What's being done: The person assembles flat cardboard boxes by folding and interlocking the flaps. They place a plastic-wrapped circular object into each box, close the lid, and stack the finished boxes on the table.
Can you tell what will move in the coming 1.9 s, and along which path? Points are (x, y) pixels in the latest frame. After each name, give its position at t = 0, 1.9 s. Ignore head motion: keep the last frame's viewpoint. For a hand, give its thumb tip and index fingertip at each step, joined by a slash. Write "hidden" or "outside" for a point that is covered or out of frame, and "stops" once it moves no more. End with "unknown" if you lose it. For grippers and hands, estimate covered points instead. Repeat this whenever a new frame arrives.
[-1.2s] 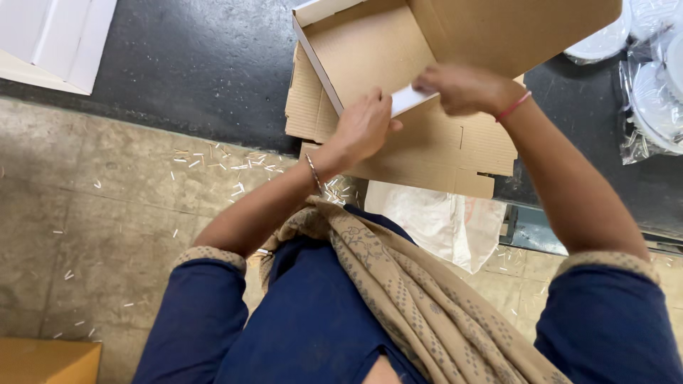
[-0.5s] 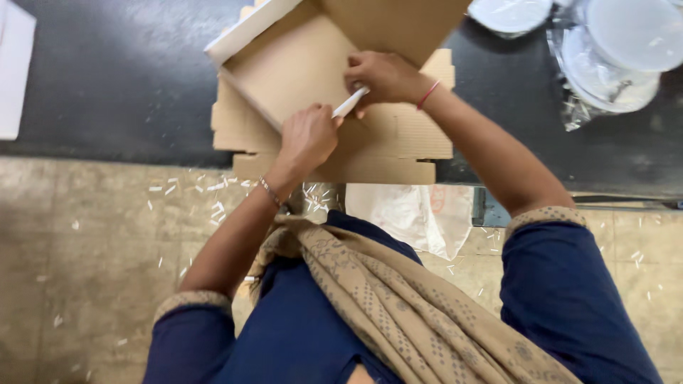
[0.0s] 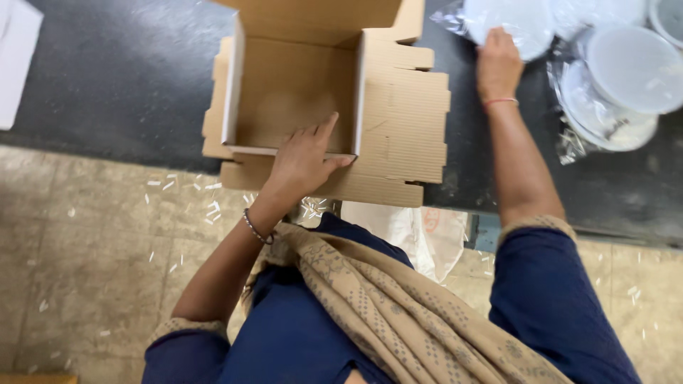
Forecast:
plastic-wrapped white disc: (510, 19) (309, 98)
left hand: (349, 161)/(330, 113) (248, 23)/outside
right hand: (475, 41)/(493, 14) (404, 50)/(392, 39)

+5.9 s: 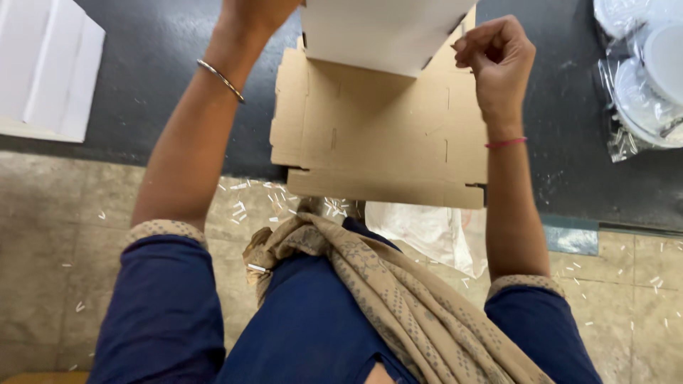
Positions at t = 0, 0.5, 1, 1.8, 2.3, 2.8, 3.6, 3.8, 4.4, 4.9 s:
white and brown cardboard box: (394, 18) (400, 28) (307, 64) hidden hidden hidden hidden hidden hidden hidden
white and brown cardboard box: (384, 128) (384, 128) (384, 128) (384, 128) (384, 128) (384, 128) (392, 123) (397, 125) (398, 129) (395, 124)
stack of flat cardboard blanks: (384, 128) (384, 128) (384, 128) (384, 128) (384, 128) (384, 128) (396, 127) (402, 131) (406, 140) (405, 138)
right hand: (470, 52)/(469, 51) (438, 203)/(428, 201) (423, 29)/(379, 42) unknown

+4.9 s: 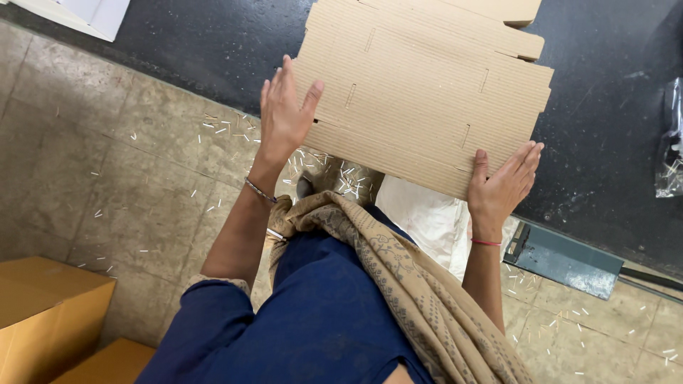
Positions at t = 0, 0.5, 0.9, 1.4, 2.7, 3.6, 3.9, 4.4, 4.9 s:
stack of flat cardboard blanks: (418, 91) (316, 44) stops
left hand: (319, 83)/(282, 56) (314, 71)/(299, 49) (309, 66)/(300, 51) (299, 51)/(298, 34) (353, 109)/(349, 80) outside/(378, 6) (388, 33)/outside (418, 25)/(413, 18) outside
right hand: (479, 150)/(534, 142) (480, 150)/(534, 142) (480, 150)/(534, 142) (478, 149)/(531, 141) (479, 148)/(506, 128) (510, 48)/(502, 47) (482, 67)/(520, 45) (469, 53)/(484, 41) (562, 12)/(514, 24)

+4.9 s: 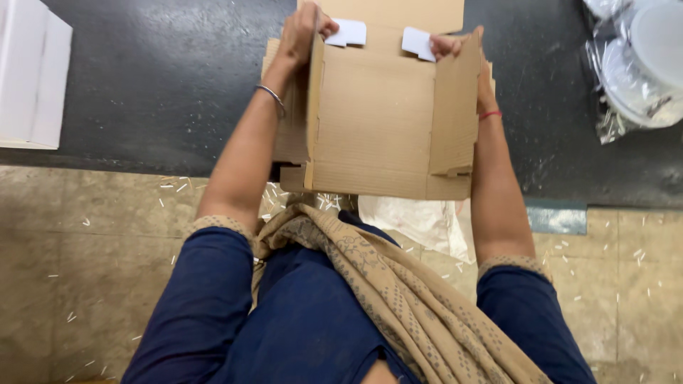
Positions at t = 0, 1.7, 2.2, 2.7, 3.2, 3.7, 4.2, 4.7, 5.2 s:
white and brown cardboard box: (379, 107) (382, 97) (383, 104) (393, 107) (391, 107) (397, 90) (413, 73) (414, 71) (352, 52)
right hand: (482, 14)/(443, 31) (393, 163)/(381, 159) (390, 164)/(378, 159) (388, 166)/(378, 161) (387, 168)/(375, 162) (346, 152)/(352, 123) (398, 131)/(410, 118) (392, 127)/(405, 127) (465, 108)/(449, 81)

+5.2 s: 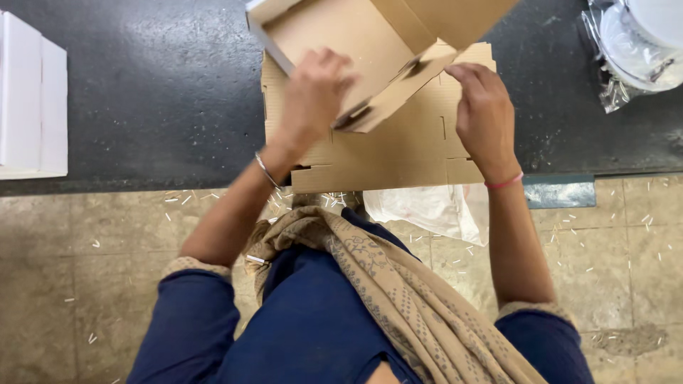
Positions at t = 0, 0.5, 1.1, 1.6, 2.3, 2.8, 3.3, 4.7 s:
white and brown cardboard box: (347, 48) (340, 45) (332, 37) (328, 38) (347, 58) (360, 78) (374, 83) (367, 78)
plastic-wrapped white disc: (658, 16) (658, 16) (658, 16) (658, 16) (658, 16) outside (627, 15) (364, 86)
left hand: (353, 77)/(346, 61) (362, 113)/(344, 104) (345, 76)/(335, 58) (357, 91)/(341, 88) (378, 106)/(366, 74) (375, 156)/(368, 125) (352, 109)/(348, 92) outside
right hand: (467, 93)/(448, 68) (424, 77)/(400, 69) (404, 58)/(387, 50) (370, 103)/(371, 73) (392, 92)/(400, 77) (612, 10)/outside (671, 0)/outside outside

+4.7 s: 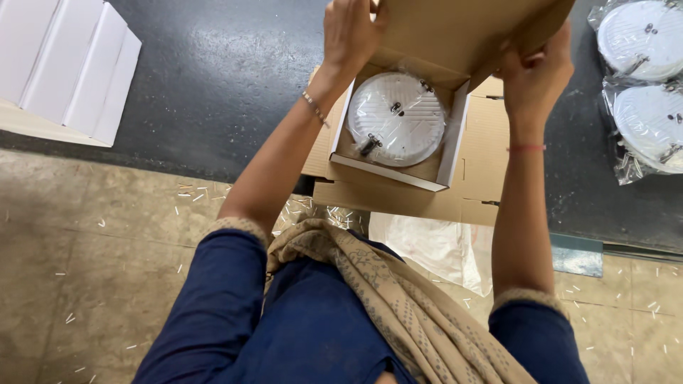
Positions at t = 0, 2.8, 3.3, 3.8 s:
white and brown cardboard box: (400, 112) (445, 48) (437, 52) hidden
right hand: (512, 47)/(537, 19) (552, 34)/(561, 11) (525, 60)/(538, 51) (466, 126)/(457, 118)

